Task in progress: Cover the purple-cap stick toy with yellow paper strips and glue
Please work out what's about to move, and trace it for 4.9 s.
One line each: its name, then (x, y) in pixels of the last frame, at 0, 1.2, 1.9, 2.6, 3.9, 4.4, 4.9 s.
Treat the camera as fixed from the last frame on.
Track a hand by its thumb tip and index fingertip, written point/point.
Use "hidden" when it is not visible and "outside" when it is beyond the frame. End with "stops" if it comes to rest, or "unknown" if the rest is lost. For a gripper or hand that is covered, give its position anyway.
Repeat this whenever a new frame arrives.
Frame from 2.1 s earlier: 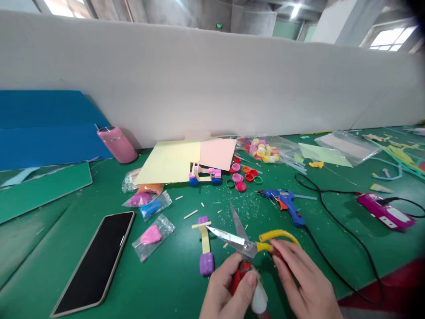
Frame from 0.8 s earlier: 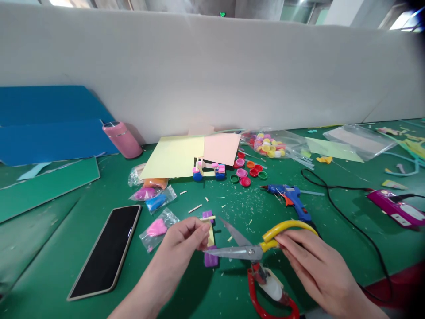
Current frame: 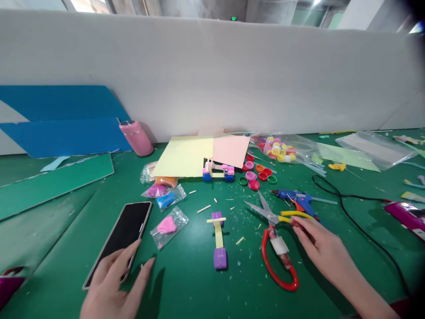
purple-cap stick toy: (218, 238) (218, 236) (218, 236) (214, 235) (213, 232) stops
right hand: (297, 229)/(291, 220) (222, 218)/(215, 221) (223, 219)/(216, 222) (222, 223)/(217, 228) (226, 230)/(222, 238) (223, 216)/(219, 218) (222, 219)/(220, 225)

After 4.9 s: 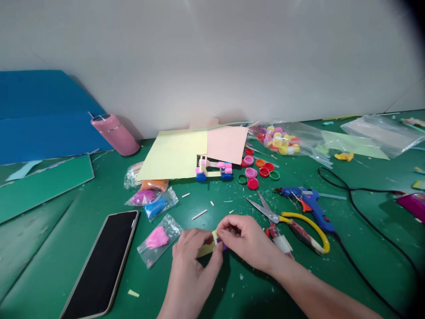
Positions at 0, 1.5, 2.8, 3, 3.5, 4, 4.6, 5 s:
blue hot glue gun: (307, 198) (307, 198) (326, 190) (301, 206) (278, 229) (272, 227) stops
left hand: (220, 244)/(221, 245) (216, 233)/(216, 248) stops
right hand: (220, 232)/(217, 241) (224, 233)/(222, 240) (320, 209)/(318, 207) (306, 230)/(296, 228) (281, 252)/(269, 237) (275, 252)/(263, 239) stops

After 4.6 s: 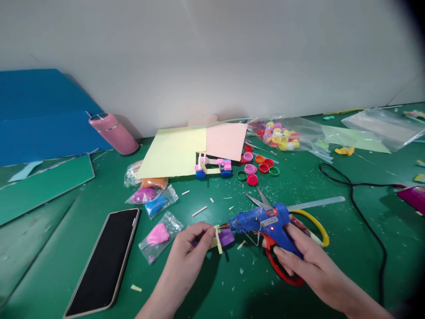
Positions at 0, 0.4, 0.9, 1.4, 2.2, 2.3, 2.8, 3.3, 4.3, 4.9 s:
blue hot glue gun: (272, 222) (271, 223) (269, 219) (272, 223) (270, 222) (270, 222) (272, 224) (270, 218) (302, 191) (302, 191)
right hand: (274, 245)/(263, 233) (275, 248)/(263, 235) (273, 244)/(262, 228) (275, 247)/(264, 237) (273, 246)/(262, 232) (273, 245)/(262, 231) (277, 248)/(268, 242) (274, 240)/(263, 226) (287, 207)/(285, 200) (222, 235)/(223, 246)

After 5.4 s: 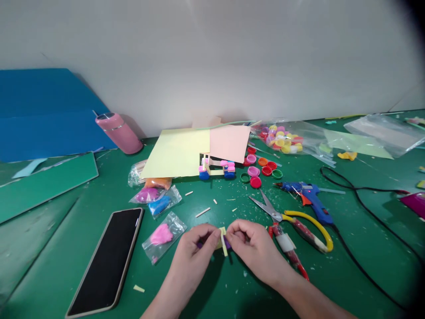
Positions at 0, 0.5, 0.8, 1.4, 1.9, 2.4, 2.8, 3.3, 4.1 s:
left hand: (221, 232)/(223, 244) (222, 231)/(224, 245) (222, 231)/(223, 245) (223, 230)/(225, 243) (221, 231)/(225, 243) (224, 235)/(226, 239) (225, 238)/(227, 244) (224, 240)/(225, 240) (215, 252)/(218, 242)
right hand: (227, 235)/(230, 246) (227, 235)/(229, 245) (228, 236)/(229, 247) (229, 237)/(227, 247) (229, 237)/(223, 241) (236, 245)/(222, 240) (239, 242)/(221, 235) (236, 227)/(227, 229) (234, 246)/(233, 246)

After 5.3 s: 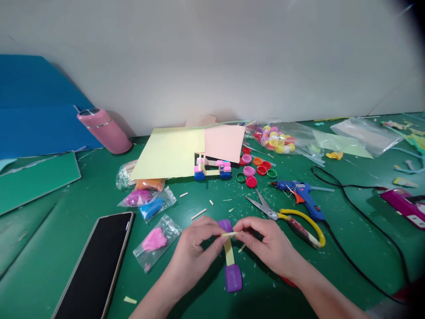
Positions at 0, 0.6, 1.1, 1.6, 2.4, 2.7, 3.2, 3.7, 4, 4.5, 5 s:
left hand: (226, 236)/(233, 241) (225, 235)/(232, 238) (222, 245)/(232, 238) (224, 238)/(234, 238) (228, 233)/(226, 237) (228, 226)/(227, 237) (224, 213)/(226, 229) (225, 241)/(232, 238) (226, 237)/(233, 239) (229, 244)/(229, 240) (224, 243)/(227, 233)

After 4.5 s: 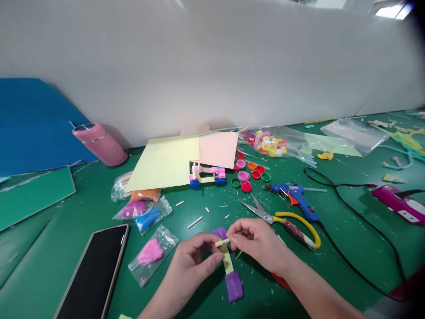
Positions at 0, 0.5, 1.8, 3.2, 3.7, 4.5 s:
left hand: (224, 251)/(224, 248) (219, 251)/(221, 241) (217, 242)/(219, 236) (187, 254)/(183, 282) (207, 248)/(215, 237) (214, 247)/(221, 248)
right hand: (229, 239)/(228, 242) (228, 238)/(228, 242) (229, 240)/(228, 242) (254, 227)/(246, 219) (225, 246)/(218, 239) (222, 244)/(216, 236)

